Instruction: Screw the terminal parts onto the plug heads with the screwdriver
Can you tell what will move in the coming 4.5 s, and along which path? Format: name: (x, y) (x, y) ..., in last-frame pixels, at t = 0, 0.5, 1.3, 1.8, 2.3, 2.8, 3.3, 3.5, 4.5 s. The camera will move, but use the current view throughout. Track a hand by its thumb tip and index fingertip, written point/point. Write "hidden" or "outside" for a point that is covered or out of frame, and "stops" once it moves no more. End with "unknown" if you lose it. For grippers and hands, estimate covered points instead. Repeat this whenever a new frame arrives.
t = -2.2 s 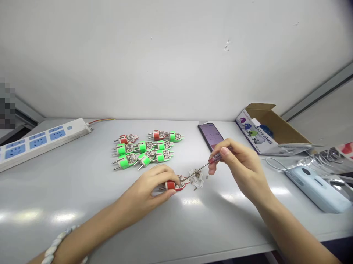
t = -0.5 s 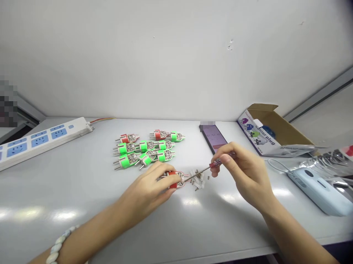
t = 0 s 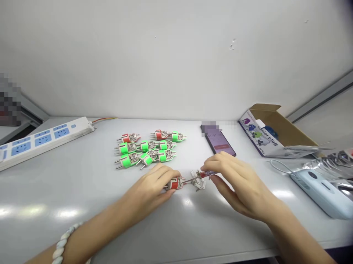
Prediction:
small screwdriver with purple and red handle: (200, 176) (200, 179) (201, 179) (201, 180) (202, 180) (201, 179) (201, 182) stops
left hand: (171, 186)/(181, 182) (176, 192)/(180, 183) stops
right hand: (212, 174)/(204, 177) (214, 175)/(205, 183) (208, 172)/(212, 181) (203, 181)/(214, 188) (206, 179)/(212, 184) (207, 176)/(210, 181) (209, 179)/(206, 183) (206, 179)/(210, 186) (210, 183)/(204, 188)

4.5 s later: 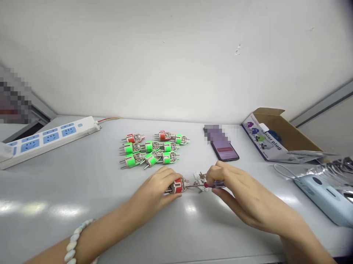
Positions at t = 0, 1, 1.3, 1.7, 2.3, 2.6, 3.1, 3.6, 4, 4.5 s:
small screwdriver with purple and red handle: (205, 185) (202, 183) (199, 183) (200, 184) (202, 178) (214, 164) (219, 159) (221, 160) (225, 156) (231, 158)
red plug head: (178, 186) (177, 186) (177, 186) (177, 186) (177, 186) (178, 188) (144, 129) (148, 132) (151, 138) (151, 138)
left hand: (181, 193)/(184, 183) (182, 192)/(185, 184) (181, 194)/(185, 185) (182, 192)/(184, 186) (179, 193)/(183, 184) (181, 198)/(186, 186) (144, 133)/(150, 125) (154, 135)/(154, 131) (146, 151)/(147, 148) (145, 157)/(147, 150)
right hand: (214, 185)/(209, 190) (212, 188)/(202, 184) (217, 186)/(200, 183) (212, 188)/(204, 189) (207, 176)/(207, 177) (228, 157)/(226, 157) (238, 148)/(235, 149) (241, 149)/(239, 149) (246, 145)/(242, 144) (246, 145)/(236, 148)

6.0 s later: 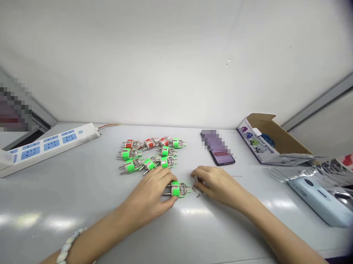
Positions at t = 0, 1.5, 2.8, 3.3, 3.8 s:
small screwdriver with purple and red handle: (233, 176) (233, 176) (233, 176) (221, 161) (212, 167)
left hand: (172, 194)/(175, 190) (172, 196)/(182, 196) (170, 194)/(185, 196) stops
right hand: (197, 181)/(199, 185) (188, 192)/(191, 194) (185, 190)/(191, 195) (218, 156)/(217, 163) (213, 157)/(214, 166)

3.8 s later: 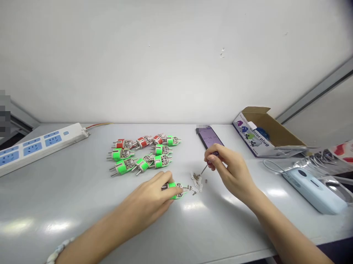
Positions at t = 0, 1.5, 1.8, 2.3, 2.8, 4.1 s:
small screwdriver with purple and red handle: (208, 164) (200, 165) (199, 164) (199, 165) (197, 176) (197, 172)
right hand: (207, 155)/(208, 164) (211, 145)/(206, 159) (208, 142)/(204, 157) (206, 145)/(204, 159) (202, 175)/(199, 174) (210, 167)/(197, 165)

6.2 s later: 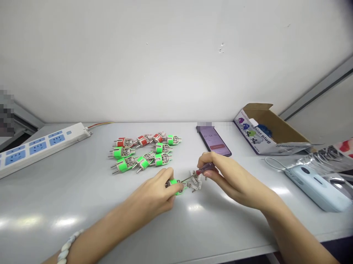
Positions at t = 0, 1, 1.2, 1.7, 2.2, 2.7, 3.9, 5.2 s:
small screwdriver with purple and red handle: (198, 172) (199, 174) (199, 174) (199, 177) (197, 178) (197, 177) (218, 157) (203, 167)
right hand: (205, 168)/(201, 172) (200, 173)/(212, 179) (206, 172)/(203, 177) (201, 175)/(209, 181) (202, 179)/(201, 183) (198, 175)/(205, 182) (217, 146)/(222, 156) (204, 154)/(208, 165)

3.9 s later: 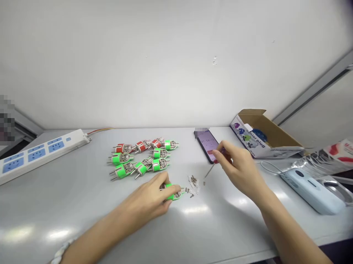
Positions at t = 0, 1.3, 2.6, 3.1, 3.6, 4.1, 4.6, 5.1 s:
small screwdriver with purple and red handle: (215, 162) (200, 173) (196, 191) (195, 181) (193, 182) (194, 185) (196, 181) (197, 184)
right hand: (213, 151)/(219, 161) (201, 159)/(205, 170) (201, 194)/(201, 201) (197, 177)/(196, 176) (200, 177)/(192, 173) (210, 178)/(198, 184) (202, 174)/(197, 179) (199, 178)/(208, 187)

